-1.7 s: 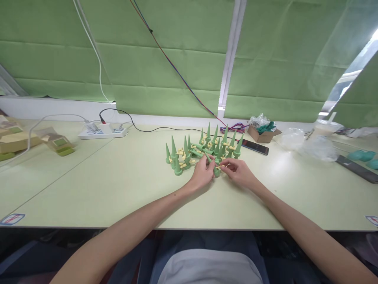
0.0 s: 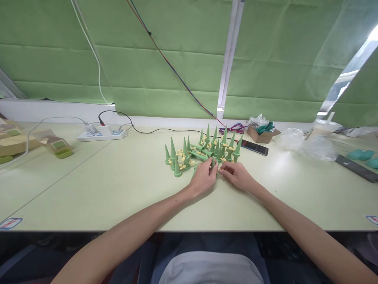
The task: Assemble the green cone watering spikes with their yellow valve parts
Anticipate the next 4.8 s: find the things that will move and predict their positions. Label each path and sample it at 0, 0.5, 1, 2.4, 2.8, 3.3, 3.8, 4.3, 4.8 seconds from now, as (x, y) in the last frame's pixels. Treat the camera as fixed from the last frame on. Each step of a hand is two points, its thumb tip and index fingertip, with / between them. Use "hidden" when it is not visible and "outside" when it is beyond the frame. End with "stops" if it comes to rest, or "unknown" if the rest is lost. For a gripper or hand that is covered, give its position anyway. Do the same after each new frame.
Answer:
green cone watering spike: (214, 165) (214, 167) hidden (221, 171) (222, 161) (220, 166) (221, 166) (220, 162) (222, 169)
small yellow valve: (220, 170) (221, 166) (223, 162) (225, 165) (227, 164) (225, 163) (225, 168) (226, 166) (225, 163)
right hand: (219, 170)/(223, 175) (221, 169)/(227, 178) (222, 164)/(229, 173) (226, 161)/(234, 173) (228, 158)/(231, 170) (226, 162)/(230, 172) (225, 163)/(233, 175) (226, 159)/(230, 170) (226, 160)/(228, 168)

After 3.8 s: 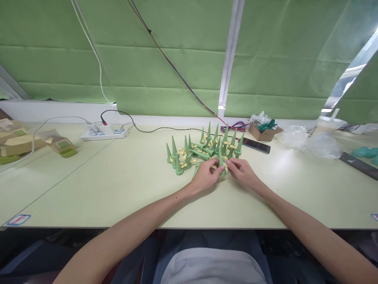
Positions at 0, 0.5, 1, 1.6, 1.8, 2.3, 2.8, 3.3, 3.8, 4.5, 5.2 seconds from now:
left hand: (226, 166)/(220, 172) (222, 163)/(218, 161) (222, 159)/(219, 175) (226, 166)/(219, 172) (226, 168)/(219, 172) (223, 163)/(217, 165) (218, 155)/(219, 172) (221, 159)/(220, 173) (225, 165)/(226, 167) (221, 165)/(226, 160) (222, 157)/(220, 171)
right hand: (226, 161)/(234, 173) (227, 157)/(231, 168) (227, 158)/(229, 166) (227, 158)/(234, 172) (226, 159)/(234, 172) (229, 156)/(231, 168) (227, 159)/(230, 169) (227, 159)/(231, 169) (227, 159)/(234, 170) (227, 157)/(234, 169) (227, 158)/(231, 168)

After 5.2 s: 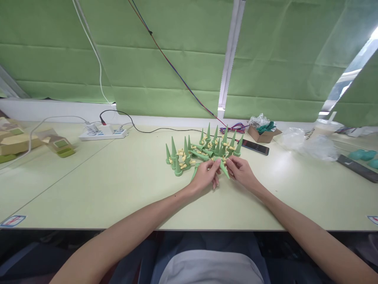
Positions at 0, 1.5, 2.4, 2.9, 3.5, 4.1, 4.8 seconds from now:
left hand: (221, 158)/(219, 172) (216, 156)/(219, 172) (226, 167)/(222, 173) (224, 170)/(226, 167) (221, 160)/(218, 158) (225, 164)/(221, 172) (223, 169)/(228, 165)

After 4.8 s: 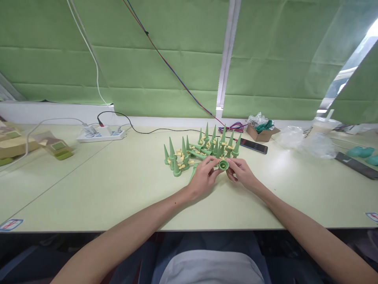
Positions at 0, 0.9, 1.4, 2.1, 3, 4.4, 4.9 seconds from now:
left hand: (222, 169)/(227, 165) (221, 159)/(219, 169) (225, 166)/(220, 171) (222, 168)/(225, 167) (223, 163)/(219, 175) (223, 169)/(220, 172) (221, 168)/(226, 164)

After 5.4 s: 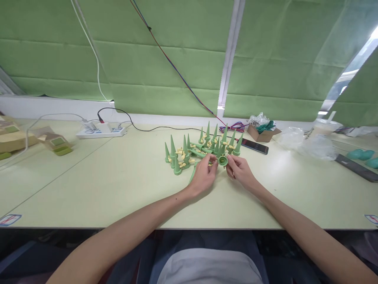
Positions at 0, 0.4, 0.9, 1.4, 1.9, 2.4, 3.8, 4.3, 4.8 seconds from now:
left hand: (219, 161)/(219, 163) (221, 157)/(219, 168) (223, 162)/(218, 169) (223, 167)/(223, 172) (225, 163)/(221, 170) (226, 163)/(221, 171) (223, 159)/(217, 167) (214, 152)/(210, 156) (215, 155)/(211, 159)
right hand: (227, 156)/(230, 169) (225, 160)/(229, 171) (224, 162)/(231, 173) (224, 162)/(232, 175) (224, 162)/(232, 175) (224, 165)/(233, 175) (220, 167)/(226, 173) (221, 167)/(215, 165) (218, 171)/(214, 174)

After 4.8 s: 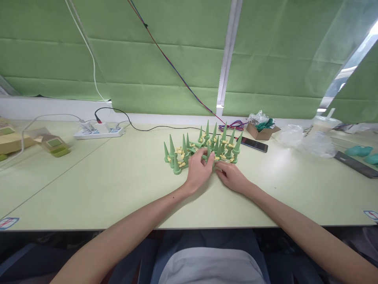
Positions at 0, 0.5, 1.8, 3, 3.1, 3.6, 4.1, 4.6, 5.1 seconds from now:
green cone watering spike: (208, 155) (211, 158) (214, 161) (215, 162) (214, 161) stops
small yellow valve: hidden (217, 163) (221, 158) (222, 158) (223, 157) (223, 157) (221, 158) stops
left hand: (215, 154)/(211, 158) (215, 156)/(211, 161) (219, 163)/(219, 156) (220, 163)/(221, 161) (219, 163)/(219, 156) (218, 163)/(215, 151) (216, 163)/(216, 167) (216, 159)/(214, 162) (217, 159)/(215, 162)
right hand: (218, 170)/(214, 173) (218, 169)/(216, 172) (222, 159)/(223, 162) stops

